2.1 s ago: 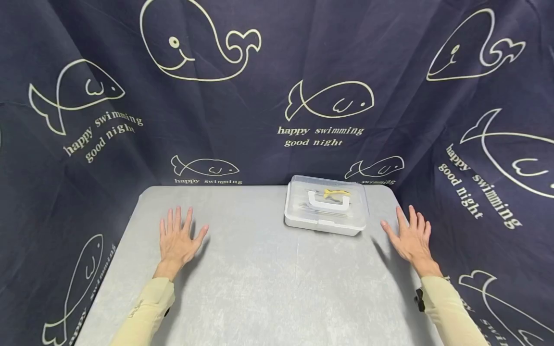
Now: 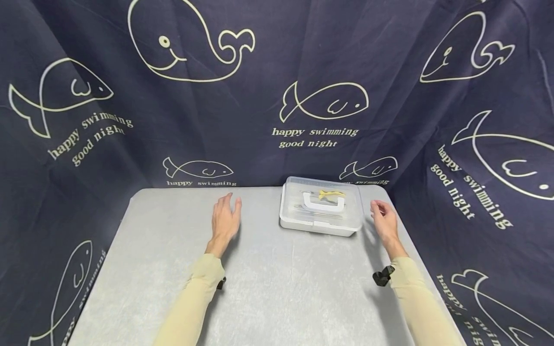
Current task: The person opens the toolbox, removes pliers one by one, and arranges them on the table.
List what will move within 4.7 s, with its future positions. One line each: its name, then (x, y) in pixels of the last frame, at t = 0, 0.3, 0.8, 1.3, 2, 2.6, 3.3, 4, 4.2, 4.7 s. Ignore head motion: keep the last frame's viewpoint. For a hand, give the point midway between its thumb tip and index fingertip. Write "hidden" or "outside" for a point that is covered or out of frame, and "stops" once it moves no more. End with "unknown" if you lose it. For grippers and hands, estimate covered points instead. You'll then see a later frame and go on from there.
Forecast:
white toolbox with clear lid: (321, 207) (321, 207) (321, 207) (321, 207) (321, 207) (321, 206) (318, 209) (309, 212) (306, 214) (300, 218)
left hand: (240, 196) (249, 196) (262, 195) (274, 194) (285, 192) (289, 194) (286, 198) (277, 202) (274, 204) (265, 208)
right hand: (381, 201) (378, 201) (373, 201) (368, 201) (366, 201) (366, 202) (362, 202) (354, 205) (352, 206) (344, 209)

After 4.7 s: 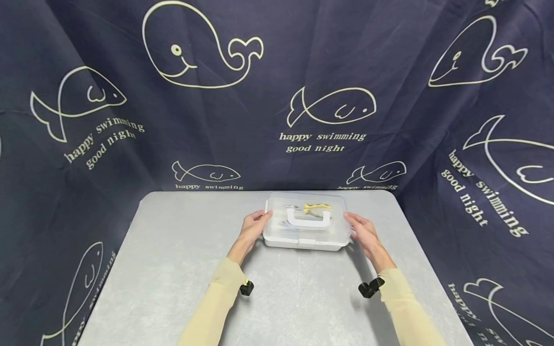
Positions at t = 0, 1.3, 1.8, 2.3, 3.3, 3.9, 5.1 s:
white toolbox with clear lid: (306, 222) (288, 235) (280, 241) (273, 247) stops
left hand: (272, 212) (251, 229) (241, 234) (234, 242) (227, 242) (230, 235) (229, 236)
right hand: (352, 214) (333, 225) (326, 231) (321, 237) (322, 243) (324, 255) (287, 280)

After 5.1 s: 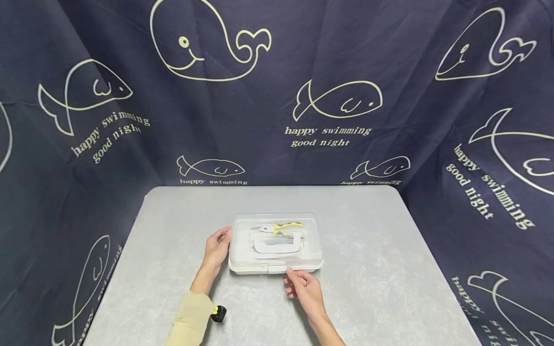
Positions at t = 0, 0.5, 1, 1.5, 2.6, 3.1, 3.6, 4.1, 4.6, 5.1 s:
right hand: (293, 274) (288, 273) (287, 274) (287, 276) (288, 285) (288, 280) (300, 280) (316, 278) (328, 262) (325, 257)

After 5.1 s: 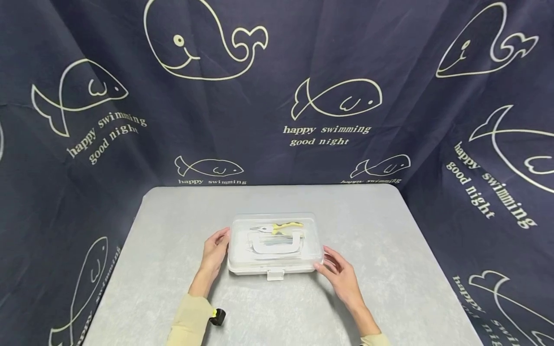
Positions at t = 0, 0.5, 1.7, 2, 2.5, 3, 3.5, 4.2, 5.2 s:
white toolbox with clear lid: (275, 244) (274, 243) (276, 241) (275, 240) (275, 236) (274, 232) (274, 230) stops
right hand: (324, 257) (326, 252) (327, 238) (328, 238) (327, 213) (324, 196) (323, 185) (320, 182) (317, 186)

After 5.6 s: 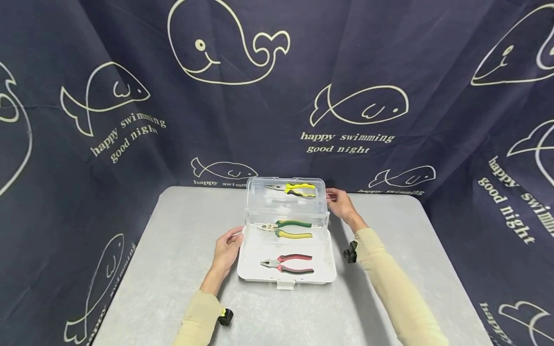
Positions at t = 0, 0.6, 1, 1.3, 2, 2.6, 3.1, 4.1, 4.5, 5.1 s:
right hand: (332, 196) (331, 200) (333, 198) (335, 192) (324, 180) (311, 182) (303, 184) (293, 185) stops

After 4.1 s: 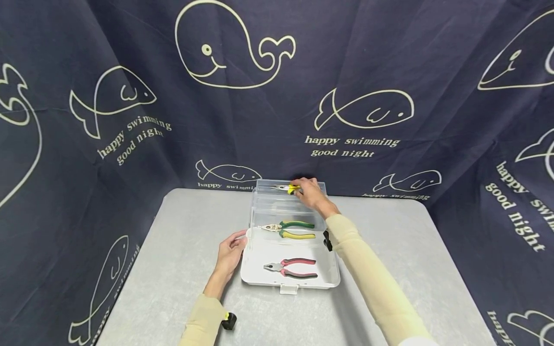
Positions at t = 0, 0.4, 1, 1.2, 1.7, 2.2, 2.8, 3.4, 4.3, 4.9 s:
yellow and black needle-nose pliers: (293, 188) (292, 191) (291, 191) (291, 192) (292, 191) (298, 183) (309, 175) (319, 179) (340, 190) (354, 203)
right hand: (297, 188) (297, 189) (296, 189) (294, 190) (297, 190) (303, 187) (314, 178) (325, 177) (347, 188) (362, 202)

